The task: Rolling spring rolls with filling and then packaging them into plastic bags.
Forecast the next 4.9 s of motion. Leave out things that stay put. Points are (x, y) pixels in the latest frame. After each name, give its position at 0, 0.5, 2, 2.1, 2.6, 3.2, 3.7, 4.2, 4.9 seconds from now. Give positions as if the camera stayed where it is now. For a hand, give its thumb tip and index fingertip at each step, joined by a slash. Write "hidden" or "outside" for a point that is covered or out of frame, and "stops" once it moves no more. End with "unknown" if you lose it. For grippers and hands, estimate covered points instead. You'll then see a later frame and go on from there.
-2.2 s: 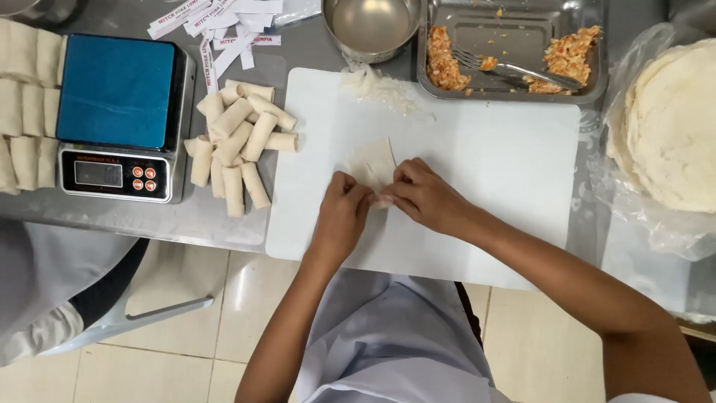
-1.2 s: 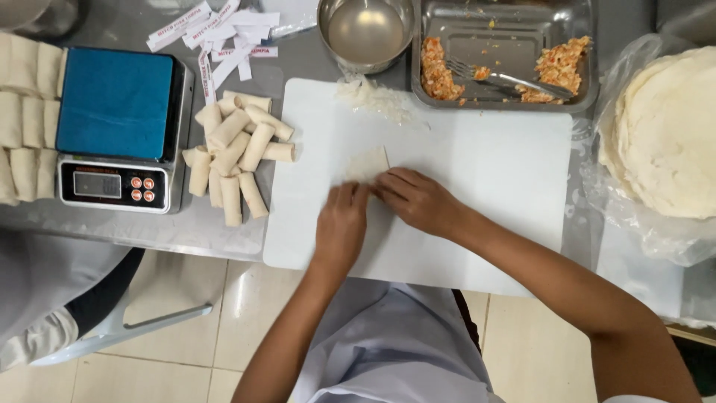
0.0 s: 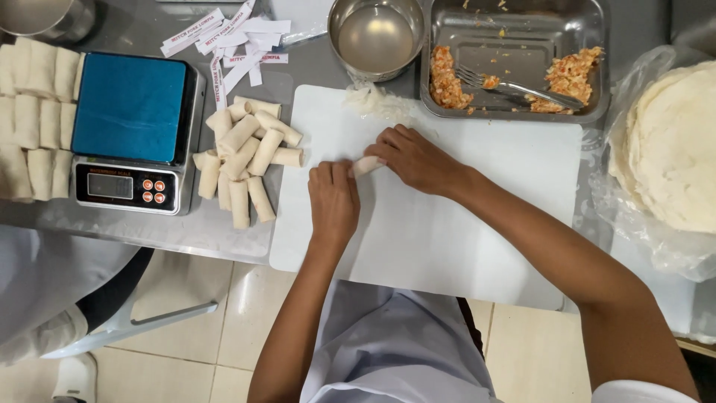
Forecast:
spring roll: (366, 166) (352, 160) (200, 132) stops
thin pastry wrapper / spring roll: (685, 148) (685, 148) outside outside outside (639, 204) (436, 241) (438, 243) (561, 253)
thin round pastry wrapper: hidden hidden hidden hidden hidden hidden hidden (471, 225) (567, 256)
left hand: (346, 174)/(349, 169) (341, 162)/(335, 151) (250, 221)/(229, 196) (248, 239)/(233, 217) (273, 235)/(264, 217) (381, 248)/(385, 224) (385, 252)/(393, 234) (406, 241)/(399, 222) (493, 242)/(465, 191)
right hand: (380, 156)/(369, 156) (363, 167)/(349, 144) (715, 165)/outside outside outside (676, 172)/(691, 158) (458, 234)/(466, 214) (446, 259)/(439, 261) (618, 251)/(610, 261)

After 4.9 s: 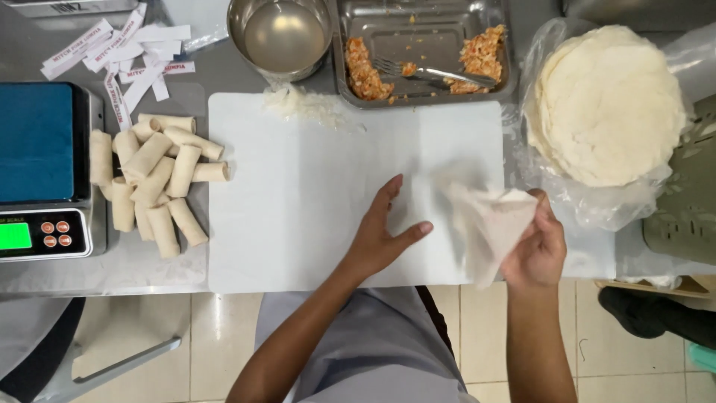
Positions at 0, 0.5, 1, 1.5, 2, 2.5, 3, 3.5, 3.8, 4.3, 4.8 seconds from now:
thin pastry wrapper / spring roll: (489, 224) (365, 211) (300, 214) (345, 249) (361, 237) (329, 239) (319, 217) stops
thin round pastry wrapper: (496, 226) (466, 201) (480, 191) (485, 196) stops
metal fork: (434, 73) (434, 73) (434, 73) (434, 73) (434, 73) (434, 73) (434, 73) (434, 73) (434, 73) (434, 73) (433, 51)
left hand: (427, 224)/(398, 178) (346, 202)/(337, 230) (270, 194)/(290, 191) (307, 238)/(325, 243) (345, 250)/(341, 234) (269, 209)/(264, 188) (267, 187)/(268, 171) (268, 160)/(270, 159) (309, 206)/(299, 179) (351, 233)/(317, 184) (349, 231)/(313, 184)
right hand: (538, 213)/(533, 224) (591, 189)/(598, 182) (465, 202)/(469, 175) (390, 235)/(386, 226) (391, 224)/(384, 231) (357, 191)/(350, 191) (344, 147)/(340, 141) (273, 64)/(303, 70) (306, 148)/(293, 92) (343, 171)/(346, 149) (438, 52)/(431, 52)

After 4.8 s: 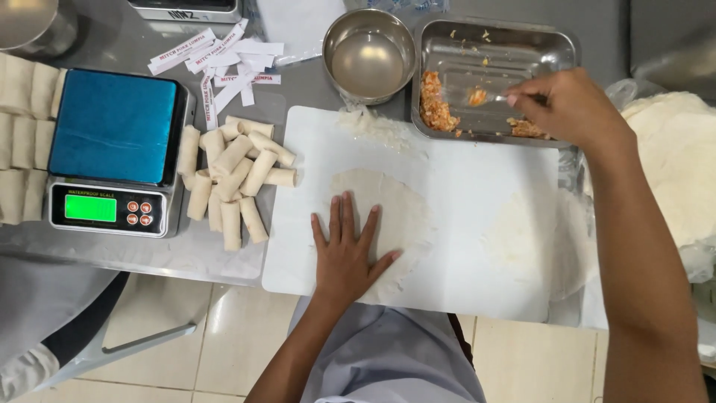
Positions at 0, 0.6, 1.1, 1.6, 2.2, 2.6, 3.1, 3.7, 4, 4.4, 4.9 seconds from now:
metal fork: (509, 97) (511, 116) (505, 112) (531, 105) (450, 229) (438, 262) (420, 258) (509, 133) (506, 113) stops
portion of orange filling: hidden hidden (458, 106) (483, 100) (401, 240) (373, 272) (380, 272) (382, 269) (381, 243) (376, 257) (374, 248)
left hand: (401, 254)/(378, 205) (400, 253)/(378, 204) (398, 253)/(371, 213) (396, 244)/(373, 213) (375, 298)/(337, 244) (373, 302)/(340, 250) (373, 301)/(341, 250) (364, 285)/(364, 284) (364, 244)/(366, 224) (341, 263)/(348, 244) (345, 270)/(355, 249)
right hand: (514, 99)/(505, 98) (519, 117)/(518, 115) (510, 120)/(504, 115) (538, 105)/(530, 105) (462, 233)/(449, 226) (446, 262)/(448, 262) (424, 260)/(428, 260) (513, 146)/(512, 122) (401, 239)/(392, 212) (404, 258)/(393, 244) (405, 260)/(394, 248)

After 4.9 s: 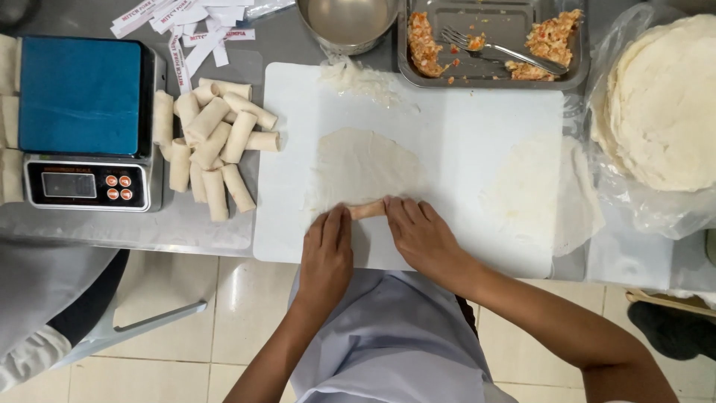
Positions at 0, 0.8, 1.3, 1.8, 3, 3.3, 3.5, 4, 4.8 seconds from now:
thin pastry wrapper / spring roll: (366, 185) (348, 185) (349, 179) (360, 173) (363, 176) (362, 178) (362, 178) (361, 178) (357, 170)
portion of orange filling: (367, 209) (350, 212) hidden hidden hidden hidden hidden hidden hidden
left hand: (337, 234)/(346, 212) (317, 226)/(322, 219) (360, 249)/(350, 217) (380, 230)/(361, 188) (370, 214)/(365, 192) (371, 212)/(367, 188) (371, 214)/(364, 193) (375, 217)/(364, 191) (346, 187)/(347, 189)
right hand: (400, 220)/(388, 209) (366, 210)/(361, 207) (374, 208)/(362, 201) (380, 169)/(375, 145) (364, 198)/(353, 151) (357, 190)/(342, 146) (340, 175)/(332, 134) (341, 176)/(327, 133) (368, 192)/(369, 187)

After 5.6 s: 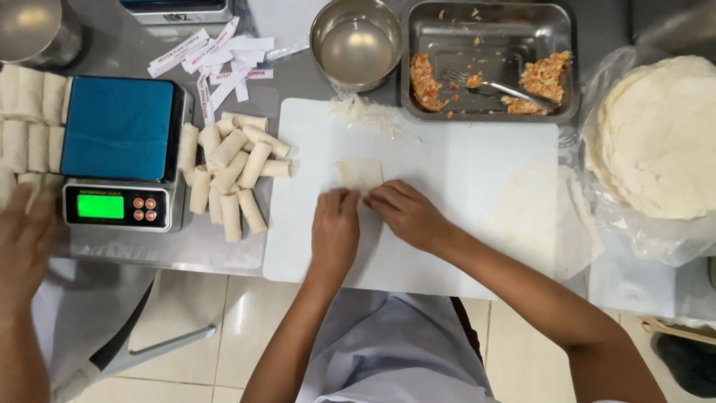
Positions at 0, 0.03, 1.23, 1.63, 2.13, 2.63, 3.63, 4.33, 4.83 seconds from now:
thin pastry wrapper / spring roll: (361, 185) (362, 185) (351, 167) (348, 158) (346, 219) (322, 250) (248, 197) (195, 154) (195, 154)
thin round pastry wrapper: (543, 219) (543, 219) (543, 219) (543, 219) (543, 219) (538, 219) (529, 216) (529, 218) (422, 226)
left hand: (350, 201)/(354, 198) (353, 204)/(358, 198) (337, 168)/(336, 164) (349, 167)/(335, 155) (327, 178)/(342, 180) (307, 243)/(313, 228) (262, 198)/(237, 186) (301, 198)/(284, 179) (420, 245)/(411, 235)
right hand: (373, 207)/(369, 205) (373, 208)/(368, 205) (367, 161)/(355, 159) (358, 164)/(350, 146) (407, 227)/(399, 203) (567, 214)/(598, 193) (532, 220)/(544, 206) (572, 222)/(565, 218) (445, 233)/(423, 209)

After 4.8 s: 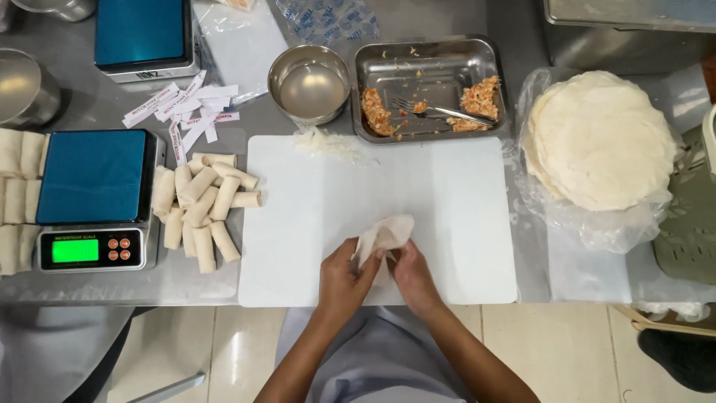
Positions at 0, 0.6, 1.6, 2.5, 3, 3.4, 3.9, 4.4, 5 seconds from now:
thin round pastry wrapper: (383, 238) (349, 260) (344, 269) (325, 239) (324, 232) stops
left hand: (380, 255)/(372, 247) (340, 261)/(333, 256) (358, 281)/(340, 242) (279, 223)/(280, 219) (279, 219)/(275, 212) (277, 221)/(269, 207) (347, 268)/(327, 234) (331, 287)/(335, 284) (336, 294)/(334, 279)
right hand: (403, 242)/(385, 224) (384, 259)/(375, 231) (360, 261)/(351, 259) (338, 183)/(338, 181) (357, 184)/(360, 174) (297, 116)/(307, 89) (311, 217)/(304, 185) (431, 115)/(430, 95) (437, 114)/(423, 114)

